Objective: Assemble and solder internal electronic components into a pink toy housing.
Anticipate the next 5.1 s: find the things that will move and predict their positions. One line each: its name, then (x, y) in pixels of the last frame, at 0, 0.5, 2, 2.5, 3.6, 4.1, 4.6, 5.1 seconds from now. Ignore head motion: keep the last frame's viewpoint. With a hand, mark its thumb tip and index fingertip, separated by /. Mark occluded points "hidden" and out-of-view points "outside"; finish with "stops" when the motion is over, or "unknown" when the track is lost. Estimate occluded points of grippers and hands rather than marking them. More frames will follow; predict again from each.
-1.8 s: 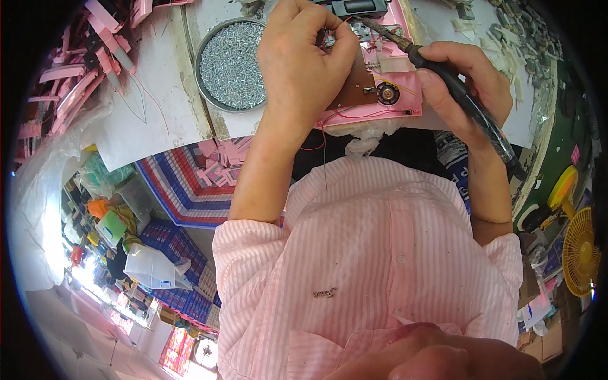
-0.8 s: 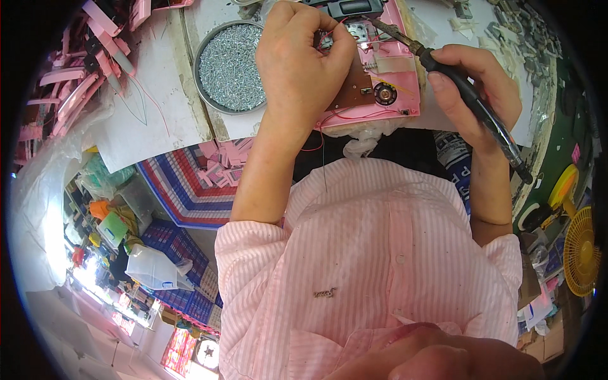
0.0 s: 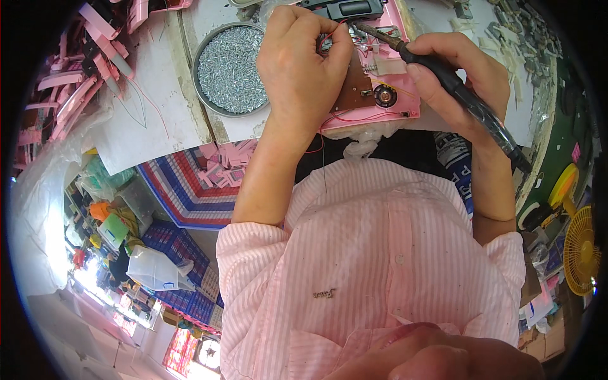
black soldering iron: (452, 84) (454, 85) (502, 97) (517, 117) (474, 131) (483, 130) (474, 134) (474, 134)
left hand: (335, 29)/(329, 33) (336, 28)/(329, 31) (376, 78)/(380, 64) (386, 90)/(383, 83) (375, 83)/(376, 74) (374, 90)/(383, 80) (372, 98)/(386, 85) (371, 98)/(386, 85)
right hand: (414, 68)/(416, 45) (415, 70)/(416, 45) (489, 95)/(500, 74) (505, 117)/(517, 97) (452, 127)/(453, 108) (466, 129)/(469, 110) (454, 134)/(457, 114) (451, 130)/(453, 113)

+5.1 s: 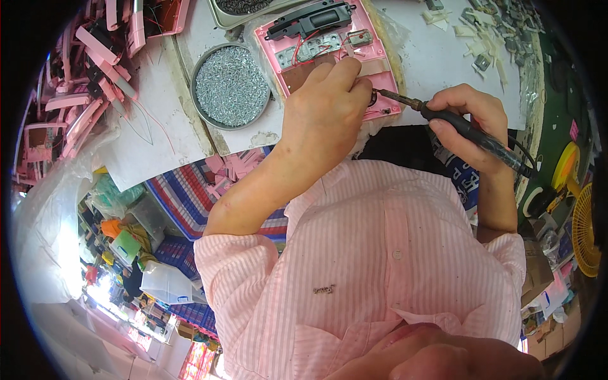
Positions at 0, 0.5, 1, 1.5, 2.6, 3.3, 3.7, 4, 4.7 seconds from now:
black soldering iron: (456, 122) (494, 121) hidden hidden hidden hidden hidden hidden hidden
left hand: (355, 101)/(367, 86) (354, 100)/(366, 88) (353, 96)/(362, 80) (315, 90)/(320, 70) (324, 58)/(336, 46) (329, 62)/(337, 43) (348, 87)/(355, 48) (337, 99)/(345, 51) (307, 123)/(321, 76)
right hand: (433, 121)/(432, 104) (482, 120)/(483, 99) unknown

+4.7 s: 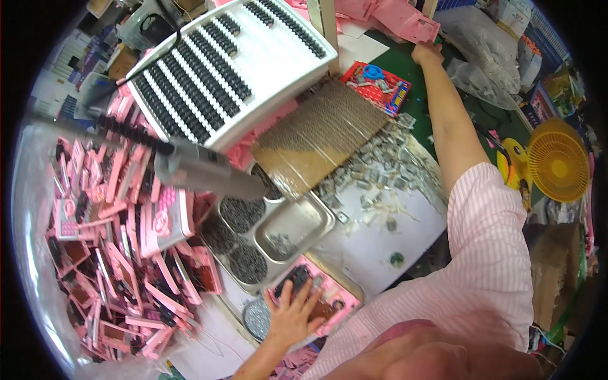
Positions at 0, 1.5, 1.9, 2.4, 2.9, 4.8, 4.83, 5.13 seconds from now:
pink plastic back cover: (410, 23) (434, 118) (316, 293) (313, 301) (312, 303) (307, 303) stops
gray electric screwdriver: (201, 171) hidden hidden hidden hidden (415, 193) (418, 196) (416, 212)
left hand: (322, 319)/(317, 290) (296, 285)/(288, 283) (301, 300)/(299, 277) (316, 305)/(270, 293) (314, 305)/(279, 292) (328, 309)/(324, 310) stops
right hand: (416, 50)/(421, 44) (501, 132)/(481, 108) (357, 315)/(337, 286) (358, 291)/(347, 258) (358, 296)/(344, 265) (312, 356)/(279, 338) (315, 357)/(282, 338) (317, 360)/(288, 340)

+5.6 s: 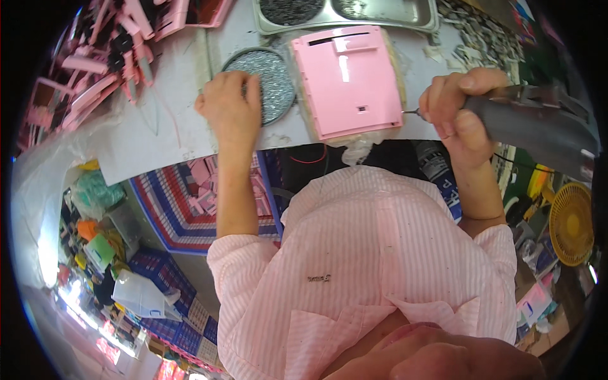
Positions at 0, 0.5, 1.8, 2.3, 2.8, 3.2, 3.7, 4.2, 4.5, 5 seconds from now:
gray electric screwdriver: (523, 123) (490, 163) (507, 65) (520, 99) (503, 15) outside (480, 31) outside outside outside
left hand: (258, 77)/(253, 83) (368, 120)/(361, 119) (260, 79)/(252, 86) (376, 110)/(376, 105) (262, 89)/(257, 84) (269, 86)/(258, 91) (353, 93)/(346, 86) (282, 90)/(275, 84) (277, 86)/(271, 91) (314, 78)/(304, 75)
right hand: (460, 126)/(463, 77) (411, 148)/(426, 123) (436, 63)/(438, 37) (479, 124)/(464, 62) (443, 5)/outside outside (439, 55)/outside outside (285, 8)/outside (292, 36)/(261, 2)

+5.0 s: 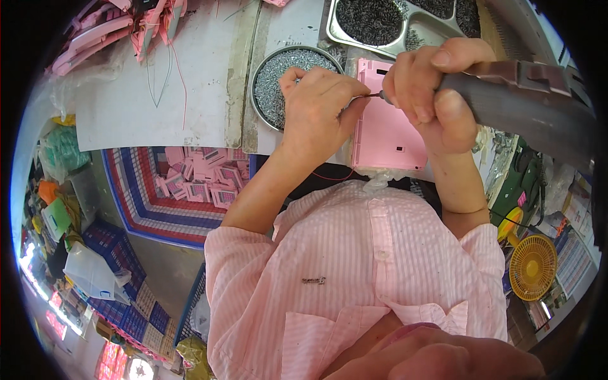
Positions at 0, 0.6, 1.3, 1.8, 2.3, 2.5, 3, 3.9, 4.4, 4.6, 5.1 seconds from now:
pink toy housing with circuit board: hidden hidden hidden hidden hidden (392, 121) (189, 181) hidden hidden hidden hidden
pink plastic back cover: (389, 117) (389, 117) (389, 117) (389, 117) (389, 117) (395, 112) (184, 177) hidden hidden hidden hidden
gray electric screwdriver: (508, 104) (471, 99) (513, 163) (495, 205) (449, 220) (484, 207) (543, 181) (562, 70) hidden hidden hidden
pink toy housing with circuit board: hidden hidden hidden hidden hidden hidden hidden hidden (409, 133) (391, 122) (389, 115)
left hand: (365, 102)/(360, 96) (321, 88)/(311, 88) (363, 131)/(363, 126) (370, 172)/(364, 127) (357, 111)/(345, 69) (414, 93)/(417, 66) (190, 193)/(186, 183) unknown
right hand: (455, 110)/(441, 51) (364, 95)/(376, 76) (458, 168)/(453, 114) (420, 198)/(426, 157) (361, 185)/(371, 178) (406, 207)/(410, 185) (552, 214)/(562, 178) (509, 137)/(542, 120) (449, 107)/(417, 99) (425, 123)/(429, 111) (426, 150)/(430, 123)

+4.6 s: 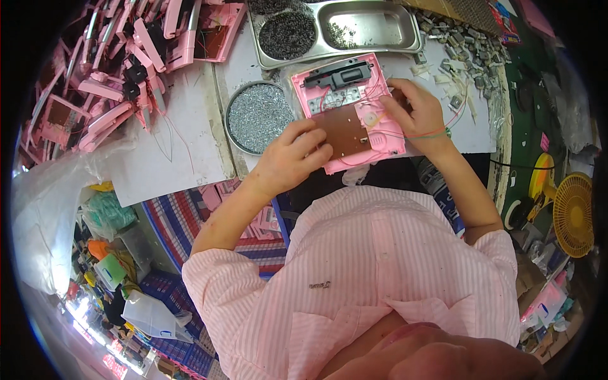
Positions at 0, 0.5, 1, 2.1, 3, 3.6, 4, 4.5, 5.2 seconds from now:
left hand: (318, 159)/(329, 149) (338, 166)/(336, 155) (330, 164)/(329, 158) (334, 165)/(331, 166) (339, 173)/(336, 165) (330, 172)/(332, 161) (330, 172)/(332, 161) (330, 174)/(330, 162) (348, 19)/(344, 18)
right hand: (383, 100)/(385, 87) (395, 126)/(386, 98) (382, 140)/(384, 129) (371, 166)/(364, 153) outside unknown

